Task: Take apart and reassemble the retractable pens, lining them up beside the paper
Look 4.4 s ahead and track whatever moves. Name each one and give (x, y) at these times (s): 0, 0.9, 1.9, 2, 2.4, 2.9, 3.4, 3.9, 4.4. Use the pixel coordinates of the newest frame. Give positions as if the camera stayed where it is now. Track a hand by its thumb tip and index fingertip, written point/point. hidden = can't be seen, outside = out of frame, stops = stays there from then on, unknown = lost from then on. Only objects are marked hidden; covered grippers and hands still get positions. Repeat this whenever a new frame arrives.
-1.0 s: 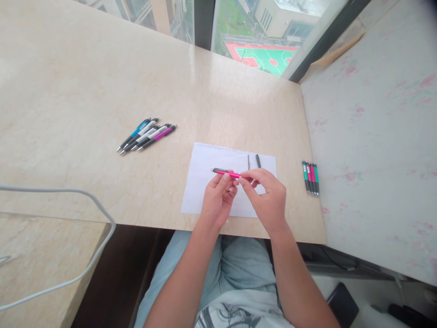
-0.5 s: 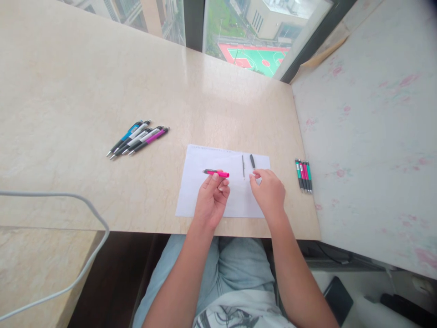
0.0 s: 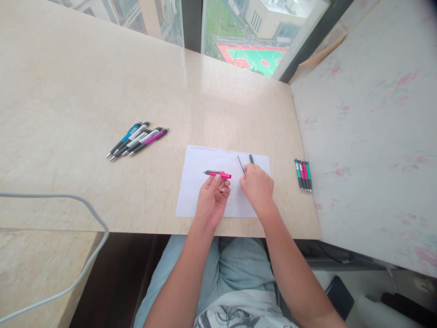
thin ink refill: (241, 165) (250, 181) (241, 180) (240, 180) (237, 178) stops
small pen spring: hidden (242, 167) (242, 167) (242, 167) (242, 167) (242, 167) (250, 179) stops
right hand: (250, 176)/(246, 172) (268, 188)/(265, 188) (255, 183)/(254, 185) (254, 182)/(252, 186) (249, 175)/(247, 170) (247, 171)/(241, 164) (256, 180)/(255, 177) (258, 180)/(258, 178) (259, 181)/(259, 179)

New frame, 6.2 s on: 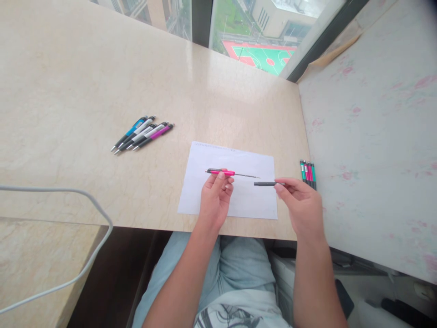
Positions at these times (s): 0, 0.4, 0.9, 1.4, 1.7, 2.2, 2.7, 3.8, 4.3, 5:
pink pen barrel: (221, 171) (220, 171) (228, 174) stops
black pen grip with silver tip: (265, 184) (274, 181) (258, 181) stops
left hand: (225, 172)/(225, 172) (224, 173)/(224, 172) (234, 176)/(235, 175) stops
right hand: (276, 186)/(276, 181) (286, 186)/(288, 181) (270, 187)/(269, 182) (267, 186)/(267, 182) (268, 186)/(267, 182) (267, 185)/(267, 181) (266, 186)/(265, 182) (268, 186)/(266, 185) stops

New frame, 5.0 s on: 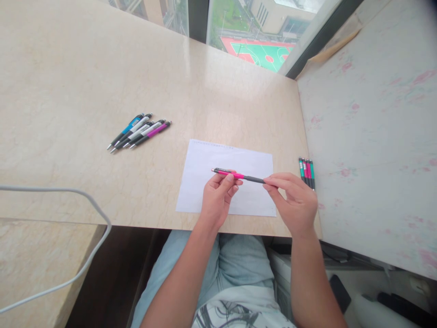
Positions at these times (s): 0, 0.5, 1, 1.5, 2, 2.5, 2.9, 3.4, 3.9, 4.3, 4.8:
black pen grip with silver tip: (255, 179) (254, 180) (254, 181) (253, 182) (259, 183) (256, 181) (257, 183) (257, 183) (256, 184) (255, 184) (246, 193)
right hand: (269, 185)/(265, 184) (270, 186)/(265, 186) (271, 186)/(264, 187) (267, 190)/(262, 191) (271, 184)/(268, 192) (267, 185)/(264, 185) (267, 182)/(266, 196) (265, 183)/(260, 193) (266, 185)/(265, 198) (264, 185)/(264, 194) (247, 199)/(253, 211)

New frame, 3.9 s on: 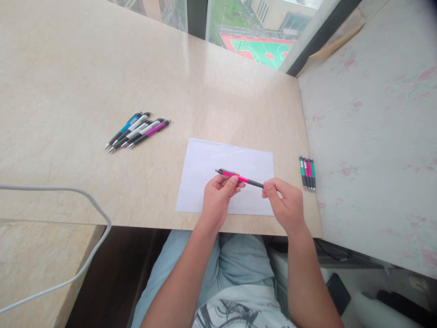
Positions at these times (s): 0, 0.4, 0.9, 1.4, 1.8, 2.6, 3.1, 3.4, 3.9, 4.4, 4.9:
pink pen barrel: (232, 175) (232, 175) (233, 170) (255, 185) (275, 174) (322, 177) (323, 176) (321, 176) (324, 176) (306, 178) (288, 159)
black pen grip with silver tip: (257, 183) (256, 183) (247, 193) (252, 211) (261, 191) (281, 190) (283, 190) (283, 190) (285, 189) (300, 192) (260, 151)
left hand: (239, 177)/(239, 176) (238, 177)/(238, 176) (237, 177)/(237, 178) (257, 190)/(258, 194) (263, 202)/(262, 197) (219, 172)/(224, 178) (228, 179)/(231, 182) (232, 184)/(237, 181) (234, 189)/(238, 183) stops
right hand: (267, 184)/(265, 197) (265, 185)/(265, 194) (248, 198)/(253, 210) (255, 179)/(255, 169) (281, 168)/(271, 167) (338, 172)/(320, 191) (340, 173)/(322, 191) (337, 172)/(320, 191) (342, 172)/(321, 190) (306, 164)/(299, 160) (262, 141)/(262, 152)

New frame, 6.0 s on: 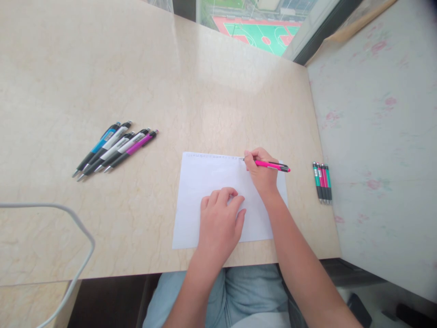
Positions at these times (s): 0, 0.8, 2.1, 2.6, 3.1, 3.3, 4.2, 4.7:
pink pen barrel: (273, 166) (274, 166) (281, 147) (284, 145) (298, 169) (308, 173) (312, 173) (312, 175)
black pen grip with silver tip: (249, 161) (249, 161) (271, 171) (270, 171) (297, 184) (305, 188) (315, 187) (315, 189)
right hand: (247, 151)/(250, 164) (249, 152)/(252, 165) (280, 144)/(278, 134) (284, 144)/(289, 133) (298, 178)/(305, 161) (313, 185)/(317, 172) (315, 191)/(317, 181) (315, 193)/(316, 186)

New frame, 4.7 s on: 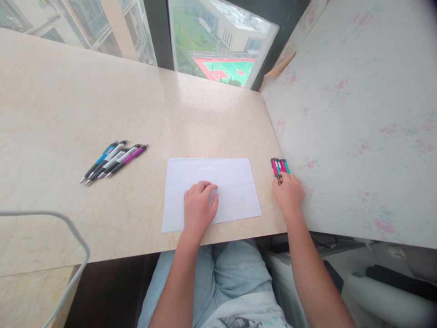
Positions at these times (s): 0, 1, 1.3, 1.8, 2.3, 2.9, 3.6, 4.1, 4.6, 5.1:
purple retractable pen: (127, 160) (127, 160) (127, 160) (127, 160) (135, 164) (182, 185) (204, 190) (207, 192) (215, 194) (228, 195)
left hand: (214, 195)/(217, 189) (214, 195)/(217, 189) (215, 195)/(216, 189) (183, 186)/(185, 178) (132, 174)/(135, 163) (190, 189)/(186, 184) (205, 189)/(204, 186) (210, 194)/(205, 190) (215, 198)/(214, 192) (226, 210)/(232, 197)
right hand: (277, 180)/(279, 176) (280, 181)/(281, 176) (272, 184)/(270, 179) (240, 200)/(239, 205) (244, 197)/(241, 200) (242, 195)/(239, 198) (228, 180)/(228, 194) (230, 182)/(226, 198) (240, 179)/(235, 194) (242, 174)/(236, 193)

